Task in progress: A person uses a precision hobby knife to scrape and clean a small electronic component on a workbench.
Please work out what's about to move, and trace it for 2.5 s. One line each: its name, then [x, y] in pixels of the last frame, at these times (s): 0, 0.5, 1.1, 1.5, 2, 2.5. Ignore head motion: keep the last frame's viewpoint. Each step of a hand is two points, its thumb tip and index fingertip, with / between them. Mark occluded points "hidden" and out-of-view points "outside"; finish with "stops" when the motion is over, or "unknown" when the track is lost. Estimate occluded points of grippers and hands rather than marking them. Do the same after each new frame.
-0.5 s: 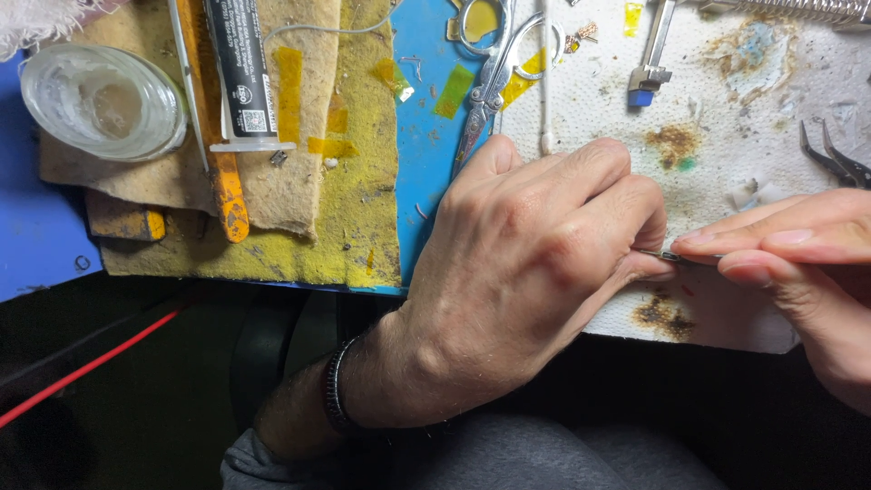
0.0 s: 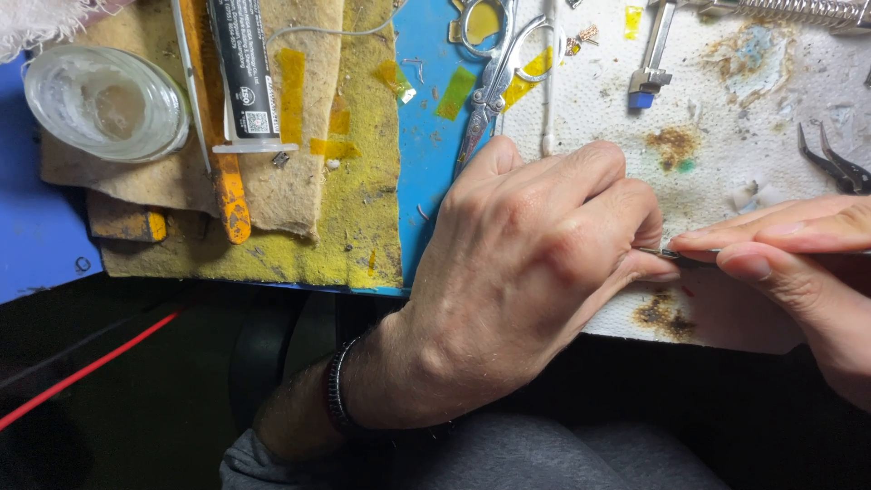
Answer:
left hand: [703, 274]/[622, 242] [700, 272]/[627, 247] [701, 274]/[624, 248] [699, 275]/[625, 248] [691, 266]/[623, 245] [687, 264]/[621, 246]
right hand: [738, 253]/[747, 263] [746, 255]/[761, 258] [773, 267]/[798, 256] [766, 283]/[791, 263] [742, 270]/[758, 259] [747, 255]/[737, 270]

